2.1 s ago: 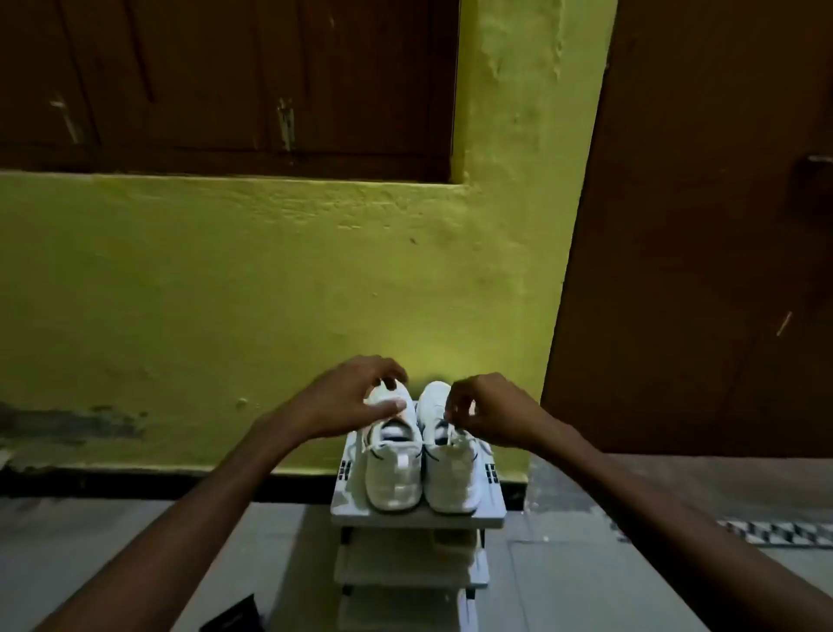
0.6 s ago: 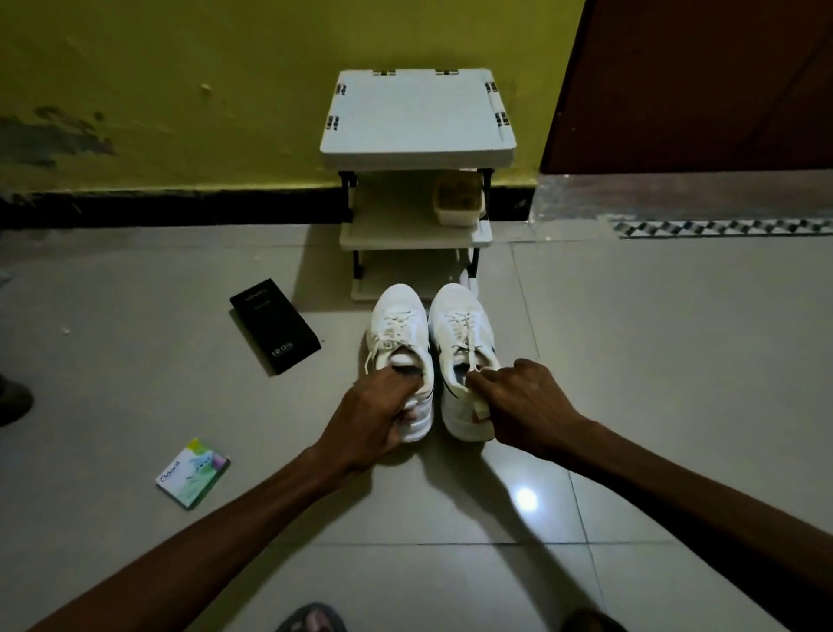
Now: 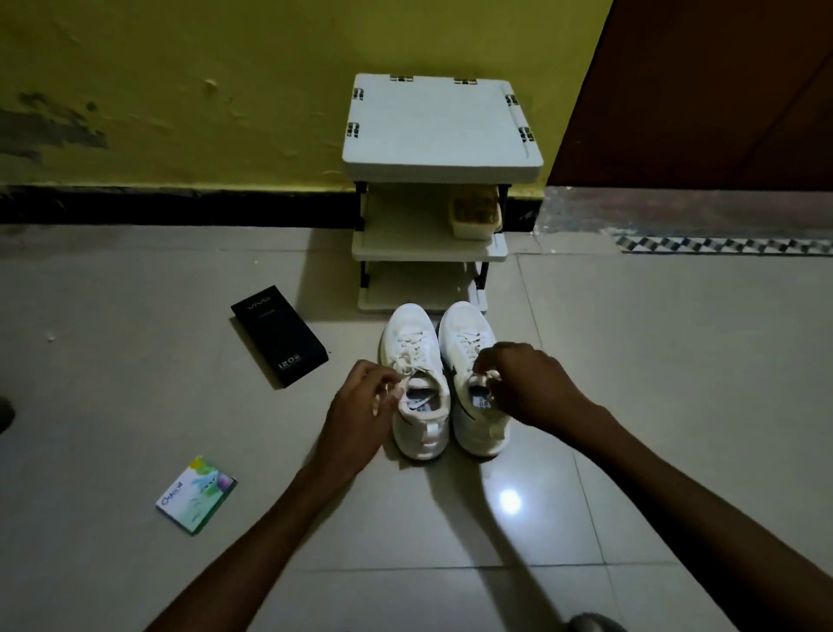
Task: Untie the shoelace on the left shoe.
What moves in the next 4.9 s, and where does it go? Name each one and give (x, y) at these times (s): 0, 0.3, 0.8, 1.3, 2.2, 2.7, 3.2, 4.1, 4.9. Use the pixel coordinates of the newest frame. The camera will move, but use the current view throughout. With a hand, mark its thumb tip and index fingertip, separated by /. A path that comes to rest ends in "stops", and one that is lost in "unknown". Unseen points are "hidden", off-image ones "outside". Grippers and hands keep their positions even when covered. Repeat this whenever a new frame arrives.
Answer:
white sneaker: (472, 378) (474, 379) (474, 379) (474, 379) (474, 379) (474, 379) (474, 379) (469, 370) (494, 357)
left hand: (399, 387)/(399, 379) (386, 363)/(387, 358) (407, 383)/(397, 369) (415, 370)/(410, 371) (405, 380)/(415, 374) (396, 341)/(399, 351) (347, 275)/(363, 307) (411, 373)/(399, 348) (396, 373)/(387, 350)
right hand: (490, 387)/(476, 364) (446, 376)/(444, 373) (431, 338)/(435, 342) (440, 367)/(434, 365) (444, 378)/(436, 369) (419, 353)/(429, 361) (451, 307)/(446, 331) (433, 377)/(440, 364) (407, 398)/(424, 372)

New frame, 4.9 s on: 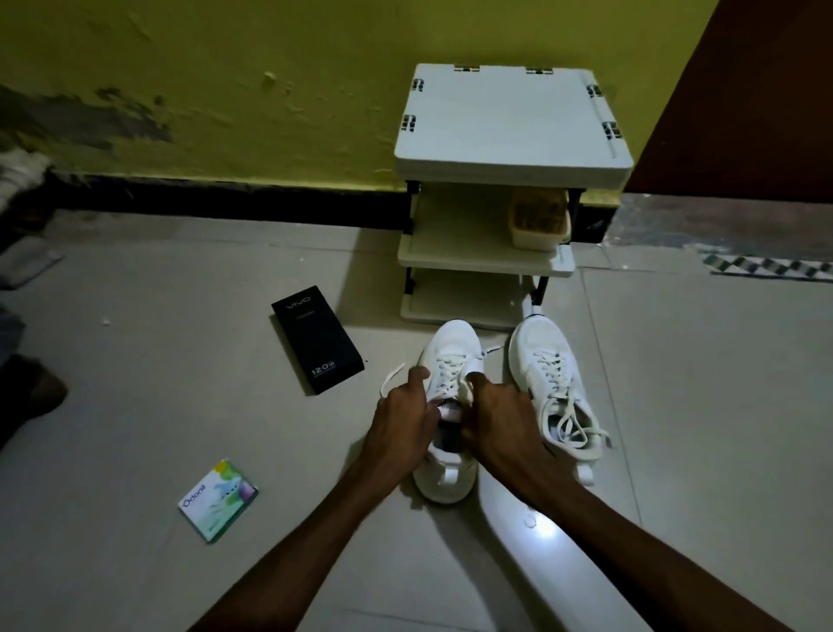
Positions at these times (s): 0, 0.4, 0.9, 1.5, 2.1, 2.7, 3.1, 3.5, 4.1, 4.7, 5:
left hand: (435, 399)/(426, 370) (439, 408)/(429, 386) (433, 412)/(425, 379) (435, 402)/(436, 389) stops
right hand: (446, 428)/(467, 400) (451, 427)/(460, 385) (449, 441)/(463, 410) (446, 431)/(453, 411) (443, 408)/(446, 417) (441, 398)/(438, 409) (437, 384)/(445, 412) (445, 396)/(463, 405) (433, 401)/(452, 416) (437, 397)/(461, 412) (486, 332)/(482, 337)

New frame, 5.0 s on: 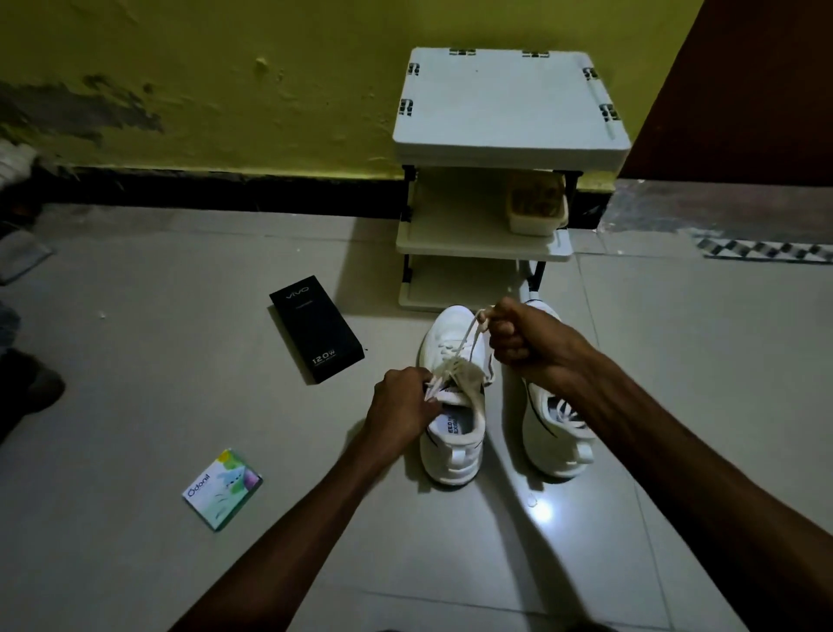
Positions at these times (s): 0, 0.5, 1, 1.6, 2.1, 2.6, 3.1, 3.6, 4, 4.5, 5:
left hand: (439, 397)/(434, 378) (442, 393)/(425, 381) (437, 395)/(427, 378) (433, 396)/(427, 376) (433, 398)/(434, 387) (449, 385)/(454, 363) (454, 394)/(460, 381) (471, 334)/(448, 374) (425, 308)/(431, 333) (407, 298)/(413, 303) (424, 363)/(435, 367)
right hand: (488, 315)/(484, 320) (458, 341)/(465, 364) (464, 317)/(460, 344) (448, 407)/(449, 392) (441, 409)/(459, 398) (487, 378)/(492, 378) (476, 392)/(492, 405) (474, 383)/(478, 396) (467, 391)/(473, 397) stops

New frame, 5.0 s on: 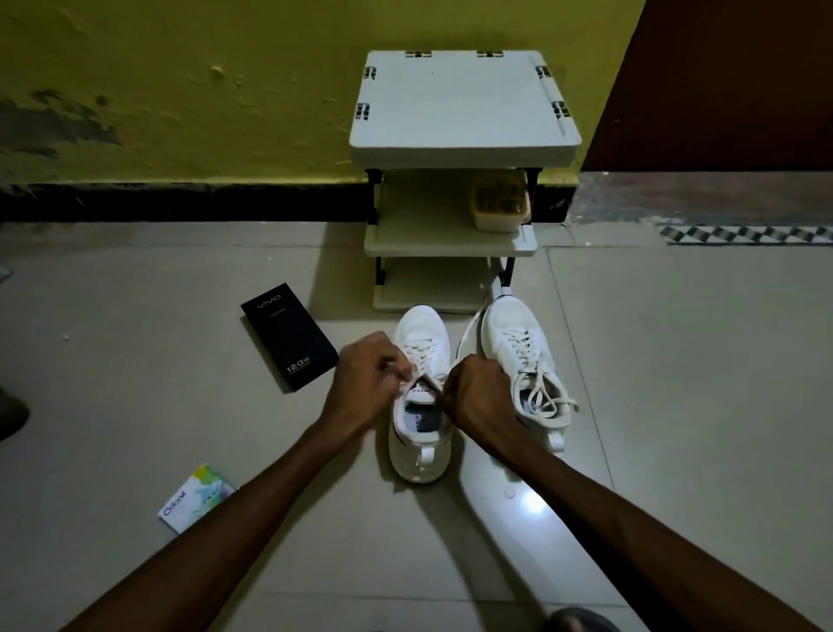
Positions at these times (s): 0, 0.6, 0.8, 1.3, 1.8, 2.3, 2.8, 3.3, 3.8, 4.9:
left hand: (395, 364)/(406, 368) (399, 376)/(384, 375) (418, 373)/(400, 375) (405, 377)/(403, 392) (396, 381)/(392, 402) (400, 382)/(397, 402) (407, 381)/(402, 400) (403, 384)/(401, 398) (412, 381)/(405, 390) (409, 384)/(412, 371)
right hand: (437, 391)/(448, 395) (423, 384)/(443, 380) (411, 410)/(435, 393) (434, 378)/(446, 378) (415, 368)/(426, 359) (415, 379)/(426, 371) (467, 293)/(476, 303) (419, 376)/(426, 371) (437, 336)/(451, 348) (465, 309)/(468, 307)

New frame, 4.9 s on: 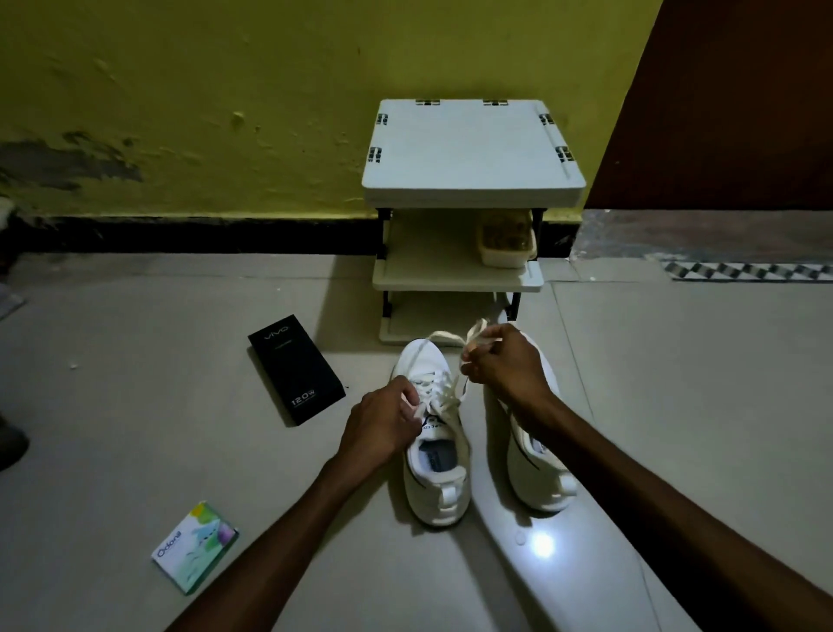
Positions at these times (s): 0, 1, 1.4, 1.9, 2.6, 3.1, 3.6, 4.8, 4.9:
left hand: (416, 421)/(418, 407) (422, 416)/(437, 399) (407, 440)/(419, 426) (441, 397)/(432, 402) (435, 401)/(425, 430) (441, 404)/(433, 410) (387, 333)/(399, 330) (406, 408)/(405, 428) (412, 410)/(405, 432)
right hand: (473, 344)/(475, 343) (452, 422)/(458, 432) (449, 419)/(454, 428) (444, 422)/(453, 431) (456, 430)/(460, 434) (450, 427)/(459, 435) (450, 431)/(461, 435) (446, 421)/(465, 427) (436, 415)/(454, 404)

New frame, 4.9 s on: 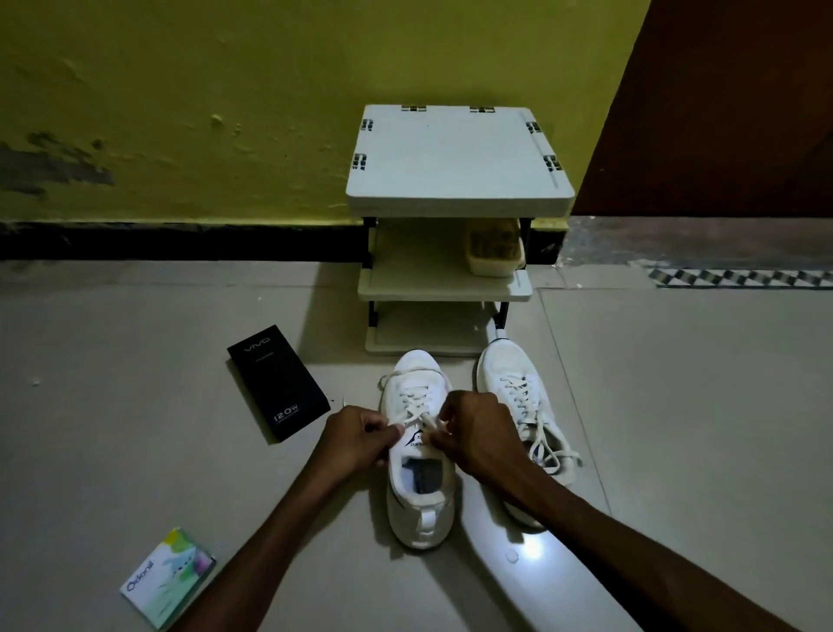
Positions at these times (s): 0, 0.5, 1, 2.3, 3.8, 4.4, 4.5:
left hand: (400, 425)/(393, 449) (390, 434)/(389, 449) (412, 431)/(394, 444) (408, 433)/(388, 445) (409, 434)/(391, 413) (407, 434)/(401, 412) (406, 432)/(402, 409)
right hand: (425, 431)/(443, 418) (417, 398)/(424, 396) (412, 420)/(416, 406) (419, 355)/(430, 353) (431, 391)/(436, 400) (442, 407)/(444, 409) (431, 401)/(435, 406)

